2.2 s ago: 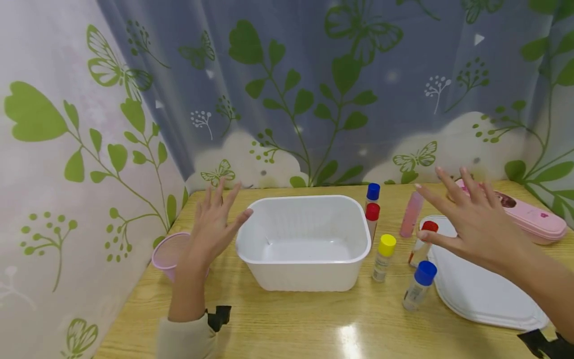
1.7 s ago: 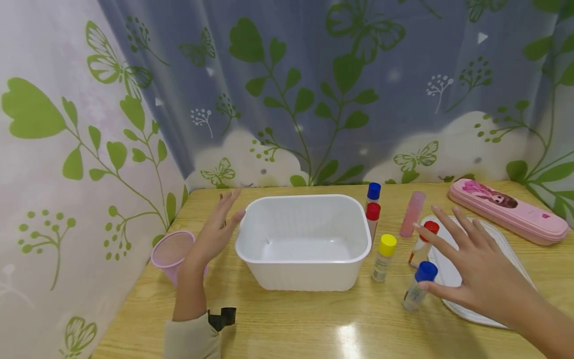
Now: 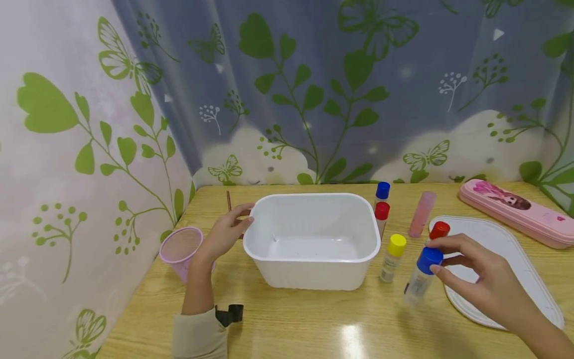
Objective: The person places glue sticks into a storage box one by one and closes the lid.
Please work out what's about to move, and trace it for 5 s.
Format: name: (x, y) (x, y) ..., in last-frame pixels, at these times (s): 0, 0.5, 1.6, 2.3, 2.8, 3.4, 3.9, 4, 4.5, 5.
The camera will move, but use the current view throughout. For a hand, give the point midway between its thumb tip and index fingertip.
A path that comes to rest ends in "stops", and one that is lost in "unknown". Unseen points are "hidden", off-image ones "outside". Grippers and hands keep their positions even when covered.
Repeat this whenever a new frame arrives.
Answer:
clear glue stick with blue cap: (422, 276) (405, 248) (294, 209) (274, 227) (271, 240) (271, 248) stops
right hand: (421, 254) (405, 223) (289, 186) (268, 207) (267, 224) (267, 236) (265, 240) (265, 239) (264, 235) (310, 220)

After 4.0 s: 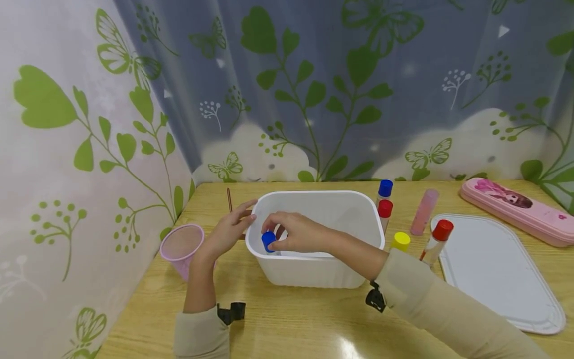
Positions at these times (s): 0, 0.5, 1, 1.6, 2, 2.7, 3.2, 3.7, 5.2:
clear glue stick with yellow cap: (401, 243) (401, 243) (401, 243) (401, 243) (401, 243) (398, 255) (414, 233) (402, 207) (303, 227)
right hand: (267, 238) (266, 233) (314, 219) (389, 220) (395, 231) (394, 235) (412, 209) (401, 182) (297, 207)

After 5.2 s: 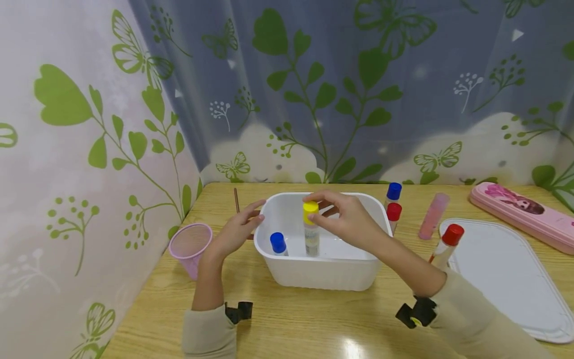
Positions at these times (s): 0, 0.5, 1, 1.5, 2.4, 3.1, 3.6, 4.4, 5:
clear glue stick with yellow cap: (311, 228) (311, 238) (309, 244) stops
labelled glue stick with red cap: (446, 247) (446, 247) (446, 247) (446, 247) (446, 247) (446, 247) (446, 247) (449, 248) (447, 219)
right hand: (306, 208) (305, 224) (304, 235) (305, 240) (310, 231) (422, 213) (449, 223) (443, 226) (446, 197)

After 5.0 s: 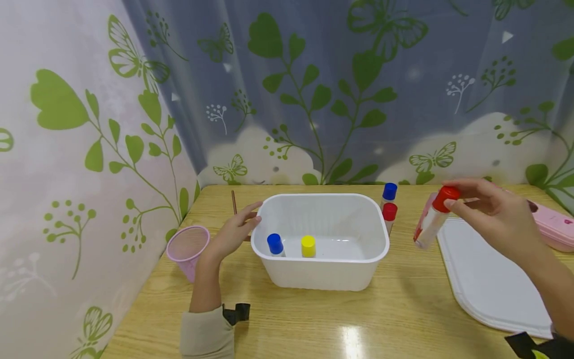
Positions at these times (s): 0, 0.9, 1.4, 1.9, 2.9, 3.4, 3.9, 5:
labelled glue stick with red cap: (436, 217) (376, 203) (354, 224) (347, 238) (345, 245) stops
right hand: (439, 197) (378, 181) (353, 202) (341, 222) (340, 240) (339, 242) (345, 233) (381, 207)

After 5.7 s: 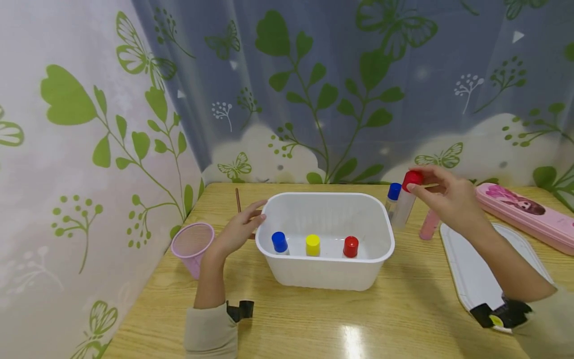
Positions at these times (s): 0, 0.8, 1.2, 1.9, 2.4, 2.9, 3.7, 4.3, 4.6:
translucent glue stick with red cap: (406, 199) (364, 177) (330, 186) (297, 201) (289, 217) (288, 229) stops
right hand: (403, 179) (361, 157) (326, 167) (292, 182) (285, 200) (284, 214) (283, 220) (284, 215) (299, 206)

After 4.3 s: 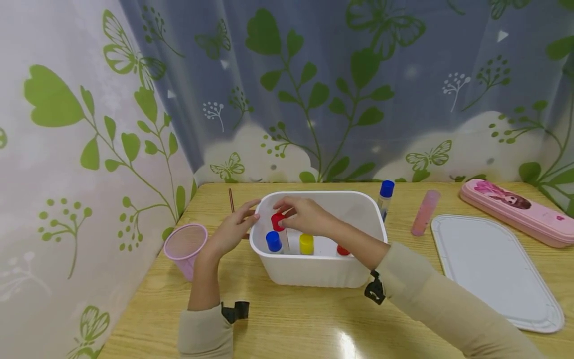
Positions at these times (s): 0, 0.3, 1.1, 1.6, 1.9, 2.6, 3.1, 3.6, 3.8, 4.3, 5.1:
clear glue stick with blue cap: (384, 200) (384, 200) (384, 200) (384, 201) (383, 201) (390, 185) (380, 172) (345, 179) (332, 185) (308, 197) (305, 218)
right hand: (277, 214) (292, 205) (384, 176) (381, 185) (380, 185) (386, 167) (380, 152) (348, 158) (336, 164) (313, 179) (306, 202)

